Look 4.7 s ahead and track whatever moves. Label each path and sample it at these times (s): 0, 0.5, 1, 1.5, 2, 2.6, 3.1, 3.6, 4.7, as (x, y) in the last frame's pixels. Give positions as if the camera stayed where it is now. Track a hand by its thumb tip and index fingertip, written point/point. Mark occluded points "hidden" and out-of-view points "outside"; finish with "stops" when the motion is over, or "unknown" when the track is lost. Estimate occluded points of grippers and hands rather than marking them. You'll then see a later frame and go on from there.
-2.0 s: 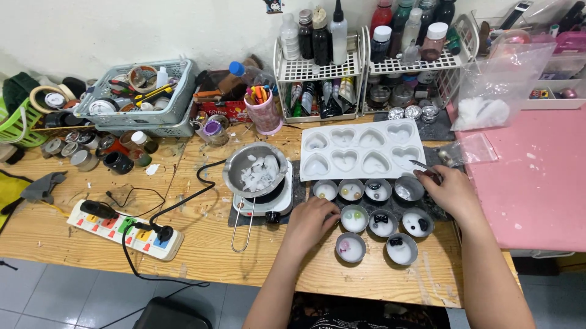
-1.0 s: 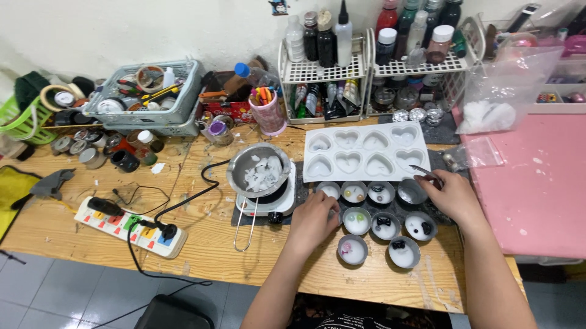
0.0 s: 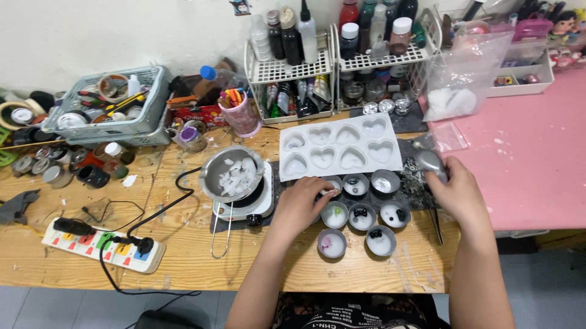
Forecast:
small metal candle tin with white wax: (355, 186) (355, 186) (355, 186) (361, 185) (361, 183) (367, 171) stops
metal spoon: (430, 166) (413, 189) hidden hidden hidden hidden hidden (432, 189) (432, 189)
small black bow charm: (353, 181) (353, 181) (353, 181) (358, 178) (361, 174) (368, 161) (366, 164) hidden hidden
left hand: (330, 194)/(329, 188) (351, 183)/(351, 179) (352, 179)/(349, 174) (351, 181)/(348, 176) (355, 176)/(355, 168) (357, 166)/(357, 150) (355, 161)/(366, 152) (366, 169)/(371, 156) (364, 168)/(369, 155)
right hand: (429, 173)/(438, 170) (413, 202)/(422, 192) (379, 173)/(383, 171) (371, 179)/(376, 177) (371, 176)/(376, 171) (381, 171)/(385, 164) (375, 172)/(375, 160) (373, 173)/(374, 167) (372, 169)/(372, 161)

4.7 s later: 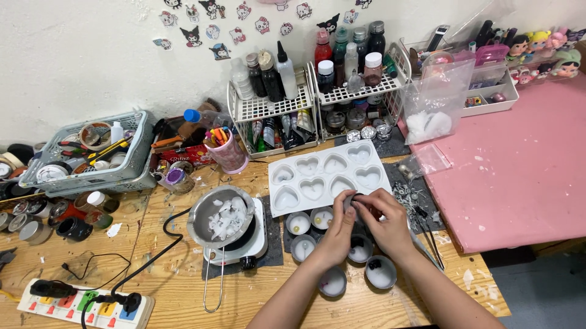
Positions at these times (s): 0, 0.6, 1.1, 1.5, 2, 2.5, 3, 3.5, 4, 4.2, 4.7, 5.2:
small metal candle tin with white wax: (353, 205) (356, 207) (356, 207) (365, 209) (364, 210) (351, 202) (353, 203) (344, 199) (337, 198) (339, 198) (334, 208) (336, 207)
small black bow charm: hidden hidden hidden hidden hidden (360, 202) (359, 210) (390, 182) hidden hidden hidden hidden
left hand: (350, 207)/(353, 192) (358, 213)/(356, 194) (358, 213)/(355, 193) (360, 215)/(362, 196) (358, 213)/(361, 198) (339, 201)/(347, 188) (351, 207)/(350, 191) (333, 194)/(341, 185) (321, 190)/(336, 186) (324, 190)/(339, 186) (319, 202)/(333, 195) (323, 205)/(336, 196)
right hand: (358, 207)/(357, 198) (359, 209)/(361, 203) (359, 208)/(363, 201) (360, 211)/(363, 195) (360, 213)/(363, 195) (367, 212)/(363, 196) (365, 213)/(366, 206) (399, 189)/(396, 180) (426, 193)/(431, 191) (407, 187)/(409, 181) (348, 215)/(340, 203) (341, 225)/(334, 210)

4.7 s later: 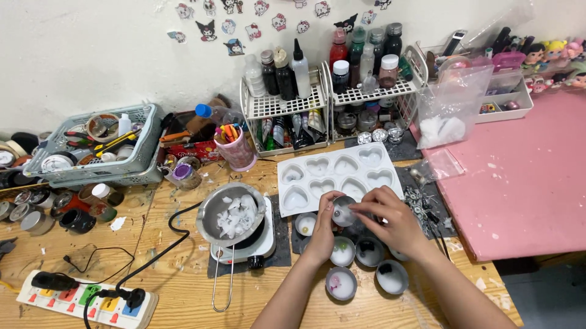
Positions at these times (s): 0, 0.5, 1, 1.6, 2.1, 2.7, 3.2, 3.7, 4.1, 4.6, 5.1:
metal spoon: (422, 230) (422, 230) (422, 230) (422, 230) (422, 230) (422, 230) (422, 230) (422, 230) (417, 227) (385, 220) (331, 208)
left hand: (329, 204)/(343, 197) (333, 207)/(346, 199) (332, 208)/(346, 200) (329, 207)/(341, 197) (329, 207)/(342, 199) (333, 210)/(341, 197) (331, 211)/(339, 198) (322, 198)/(333, 185) (322, 198)/(336, 186) (315, 199)/(335, 185) (310, 204)/(329, 193)
right hand: (359, 218)/(352, 206) (352, 228)/(345, 213) (354, 230)/(344, 218) (353, 233)/(340, 213) (353, 232)/(342, 215) (350, 226)/(348, 206) (349, 230)/(343, 210) (431, 220)/(433, 214) (422, 247)/(424, 223) (404, 224)/(397, 212) (360, 205)/(359, 203)

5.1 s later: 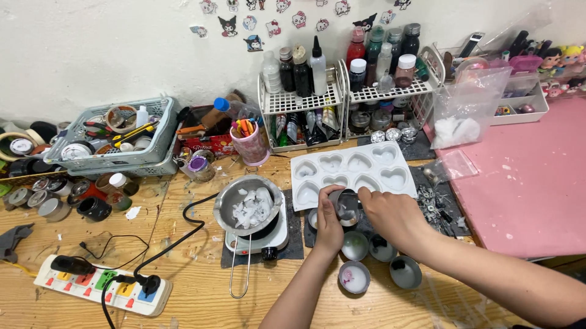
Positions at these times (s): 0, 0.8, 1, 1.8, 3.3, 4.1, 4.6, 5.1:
small metal candle tin with white wax: (345, 206) (349, 215) (348, 214) (346, 214) (349, 209) (355, 214) (353, 213) (360, 214)
metal spoon: (351, 201) (352, 209) (351, 210) (347, 209) (354, 216) (367, 202) (366, 222) (368, 210)
left hand: (324, 199)/(342, 189) (333, 197)/(351, 206) (331, 199)/(350, 206) (336, 196)/(354, 204) (336, 193)/(357, 204) (337, 195)/(357, 201) stops
right hand: (374, 202)/(373, 199) (363, 211)/(370, 210) (356, 209)/(367, 213) (373, 211)/(368, 207) (356, 230)/(348, 212) (359, 216)/(354, 214) (376, 228)/(360, 217) (364, 225)/(365, 215)

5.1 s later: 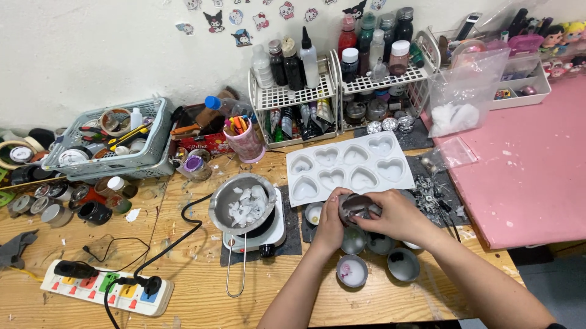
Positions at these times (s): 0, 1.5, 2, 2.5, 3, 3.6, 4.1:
small metal candle tin with white wax: (353, 209) (329, 198) (332, 199) (321, 202) (320, 200) (325, 202) (328, 208)
metal spoon: (359, 207) (370, 209) (251, 175) (332, 191) (329, 198) (331, 203) (336, 205)
left hand: (331, 194)/(352, 198) (312, 191)/(331, 187) (312, 186)/(336, 195) (297, 195)/(319, 185) (300, 198)/(319, 185) (304, 196)/(326, 190) (310, 200)/(330, 196)
right hand: (358, 221)/(359, 210) (370, 220)/(364, 203) (250, 188)/(246, 173) (344, 194)/(343, 187) (365, 206)/(355, 198) (351, 211)/(349, 207) (353, 215)/(349, 213)

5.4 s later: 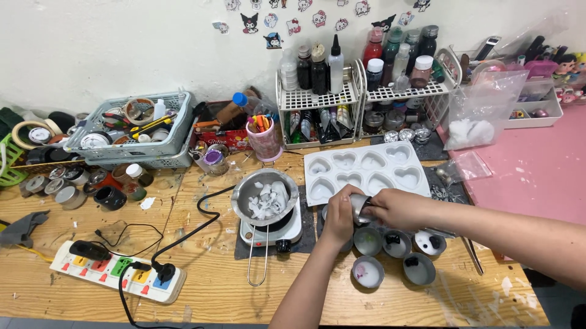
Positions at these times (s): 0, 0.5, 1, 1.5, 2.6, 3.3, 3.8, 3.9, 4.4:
small metal candle tin with white wax: (361, 207) (356, 205) (361, 209) (356, 207) (350, 200) hidden hidden hidden hidden
metal spoon: (368, 203) (364, 204) (361, 203) (358, 204) (291, 171) (276, 173) (282, 178) stops
left hand: (345, 194)/(361, 197) (340, 193)/(356, 194) (345, 193)/(360, 203) (338, 189)/(354, 197) (331, 182)/(349, 190) (344, 185)/(354, 192) (347, 188)/(354, 194) stops
right hand: (364, 212)/(374, 220) (363, 212)/(372, 213) (371, 213)/(376, 212) (363, 210)/(378, 222) (285, 183)/(314, 165) (273, 195)/(304, 171) (280, 191)/(303, 163) (287, 190)/(300, 162) (278, 197)/(299, 169)

